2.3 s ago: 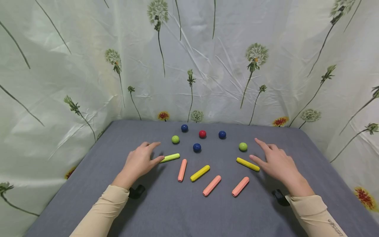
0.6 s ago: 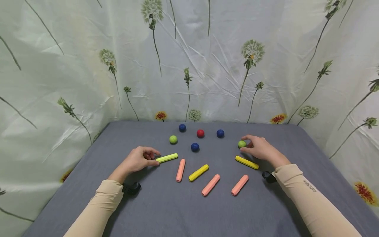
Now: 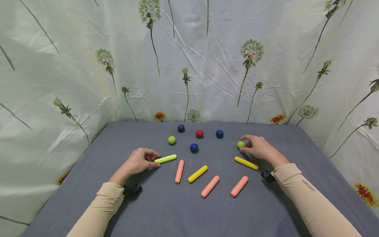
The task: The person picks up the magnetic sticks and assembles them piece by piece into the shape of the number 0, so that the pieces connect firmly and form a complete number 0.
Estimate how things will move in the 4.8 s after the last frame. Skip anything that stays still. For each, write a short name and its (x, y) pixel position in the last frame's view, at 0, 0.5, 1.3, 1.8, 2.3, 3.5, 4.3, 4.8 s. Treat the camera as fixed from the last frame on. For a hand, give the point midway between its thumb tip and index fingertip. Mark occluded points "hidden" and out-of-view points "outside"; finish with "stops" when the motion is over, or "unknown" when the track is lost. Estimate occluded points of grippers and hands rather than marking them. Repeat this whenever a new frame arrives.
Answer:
lime green magnetic stick: (166, 159) (166, 159) (168, 150) (180, 142) (195, 139) (215, 143) (218, 145) (219, 146)
green magnetic ball: (241, 145) (241, 145) (242, 145) (241, 144) (240, 144) (233, 146) stops
left hand: (158, 163) (158, 163) (161, 154) (173, 145) (188, 141) (209, 145) (212, 147) (213, 147)
right hand: (239, 146) (240, 147) (241, 146) (240, 145) (238, 146) (232, 147) stops

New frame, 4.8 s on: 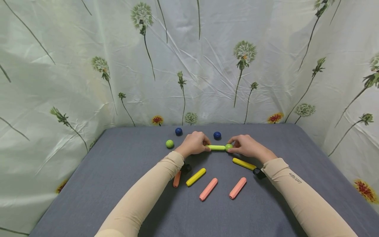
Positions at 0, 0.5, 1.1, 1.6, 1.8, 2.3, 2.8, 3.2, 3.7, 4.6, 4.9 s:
left hand: (210, 149) (211, 148) (211, 149) (210, 148) (208, 148) (203, 146) (191, 140) (181, 138) (173, 138) (170, 143) (170, 144)

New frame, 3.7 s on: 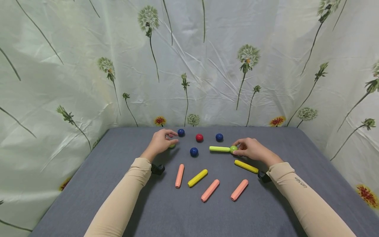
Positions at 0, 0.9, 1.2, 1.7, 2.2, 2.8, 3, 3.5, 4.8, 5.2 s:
green magnetic ball: (172, 145) (171, 144) (172, 144) (170, 144) (170, 144) (170, 144) (172, 144) (173, 144) (196, 141) (201, 144)
left hand: (176, 139) (172, 144) (172, 144) (170, 144) (171, 144) (171, 144) (172, 144) (174, 143) (198, 143) (202, 145)

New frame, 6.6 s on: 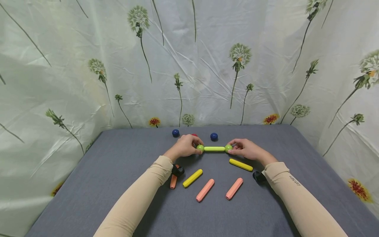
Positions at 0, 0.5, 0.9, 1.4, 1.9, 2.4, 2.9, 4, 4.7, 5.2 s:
left hand: (202, 150) (202, 150) (201, 149) (202, 147) (195, 143) (187, 149) (185, 167) (194, 179) (193, 180) (193, 182)
right hand: (227, 150) (227, 150) (227, 150) (227, 149) (227, 148) (226, 146) (222, 145) (202, 147) (198, 149) (198, 149)

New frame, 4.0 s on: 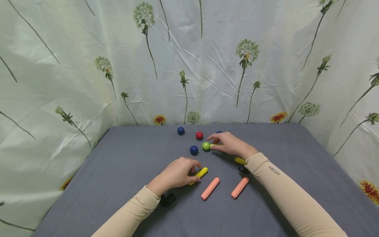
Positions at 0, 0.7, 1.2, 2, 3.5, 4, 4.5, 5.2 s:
yellow magnetic stick: (200, 175) (199, 175) (199, 175) (201, 170) (204, 163) (204, 160) stops
left hand: (199, 177) (199, 178) (198, 180) (200, 175) (203, 167) (204, 164) stops

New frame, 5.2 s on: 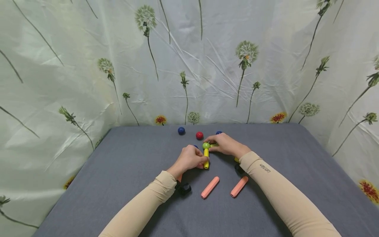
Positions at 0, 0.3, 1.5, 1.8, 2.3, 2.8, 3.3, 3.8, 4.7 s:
blue magnetic ball: (196, 147) (196, 147) (196, 147) (196, 147) (194, 149) (194, 149) (194, 150) (194, 154) (198, 168)
left hand: (206, 162) (206, 161) (192, 150) (191, 149) (192, 149) (194, 150) (194, 152) (195, 156) (199, 170)

